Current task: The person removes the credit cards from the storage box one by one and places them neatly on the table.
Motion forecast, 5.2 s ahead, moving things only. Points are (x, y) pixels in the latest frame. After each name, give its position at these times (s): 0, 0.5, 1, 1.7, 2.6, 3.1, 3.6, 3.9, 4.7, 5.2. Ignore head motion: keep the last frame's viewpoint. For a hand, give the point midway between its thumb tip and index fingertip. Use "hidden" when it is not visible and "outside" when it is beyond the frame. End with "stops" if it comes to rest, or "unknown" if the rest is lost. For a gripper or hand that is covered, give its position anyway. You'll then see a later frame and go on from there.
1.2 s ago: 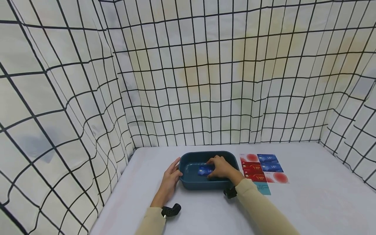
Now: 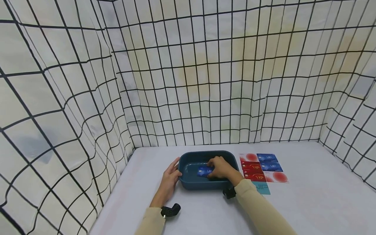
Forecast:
blue VIP card: (207, 172) (207, 172) (205, 168) (204, 164) (212, 162) (225, 164) (240, 164) (249, 166) (270, 182) (278, 186)
right hand: (200, 171) (200, 171) (198, 168) (197, 164) (204, 162) (217, 164) (232, 164) (241, 166) (260, 181) (268, 186)

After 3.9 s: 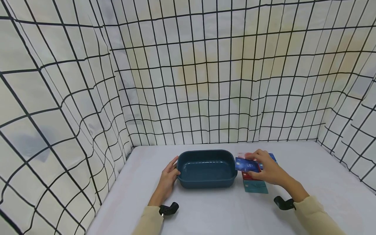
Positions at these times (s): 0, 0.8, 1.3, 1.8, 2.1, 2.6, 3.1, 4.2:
blue VIP card: (247, 165) (268, 181) (276, 186) (280, 189) stops
right hand: (239, 165) (258, 181) (266, 185) (270, 189) stops

